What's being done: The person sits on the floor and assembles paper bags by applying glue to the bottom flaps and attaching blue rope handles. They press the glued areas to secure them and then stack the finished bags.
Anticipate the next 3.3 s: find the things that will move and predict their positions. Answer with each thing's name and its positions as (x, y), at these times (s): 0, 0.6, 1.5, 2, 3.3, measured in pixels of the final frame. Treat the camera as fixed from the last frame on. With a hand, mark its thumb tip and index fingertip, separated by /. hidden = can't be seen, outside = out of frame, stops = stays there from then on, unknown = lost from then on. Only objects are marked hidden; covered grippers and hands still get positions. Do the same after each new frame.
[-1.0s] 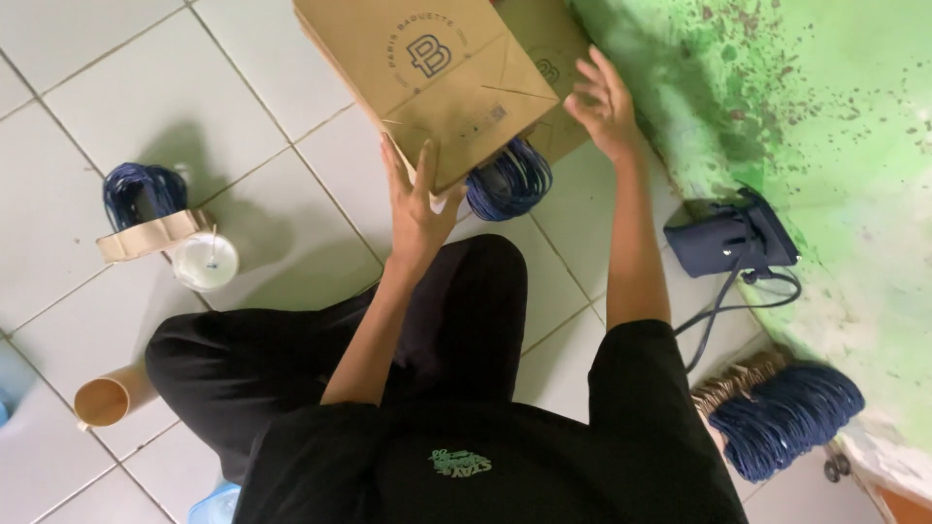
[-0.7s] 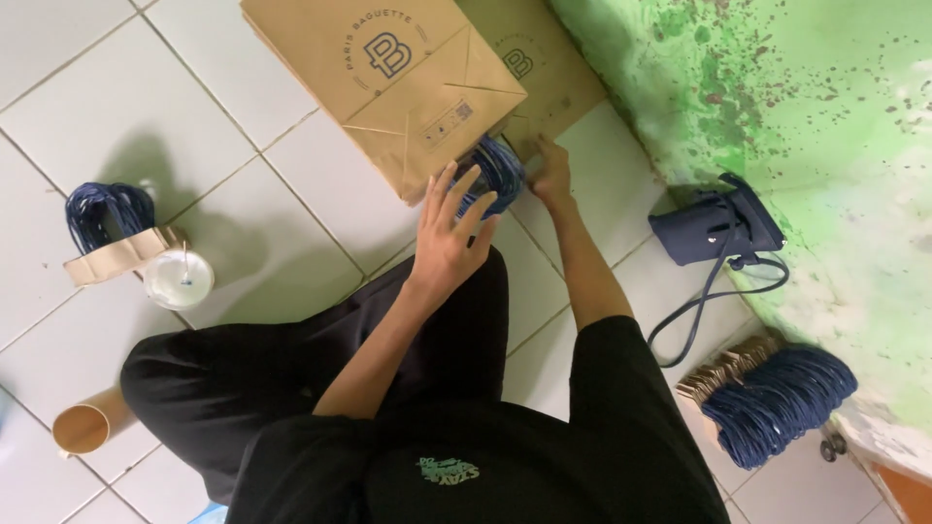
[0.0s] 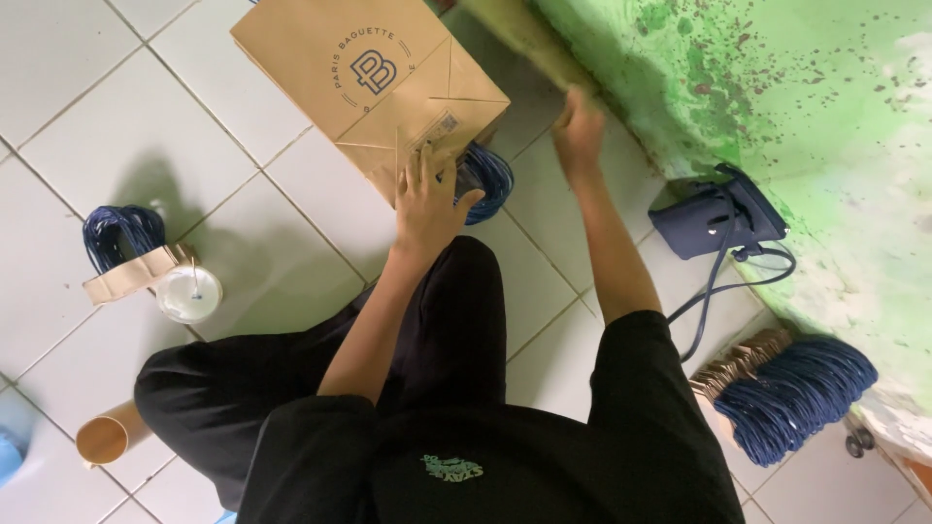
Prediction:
flat brown paper bag: (521, 35) (432, 144) (208, 336) (115, 282) (213, 151)
left hand: (481, 191)/(446, 156) (263, 227)/(329, 169) (155, 420)/(127, 386) (69, 391)/(15, 355) (249, 238)/(238, 227)
right hand: (570, 99)/(559, 110) (592, 225)/(588, 197) (277, 398)/(277, 340) (212, 306)/(184, 215) (301, 201)/(288, 166)

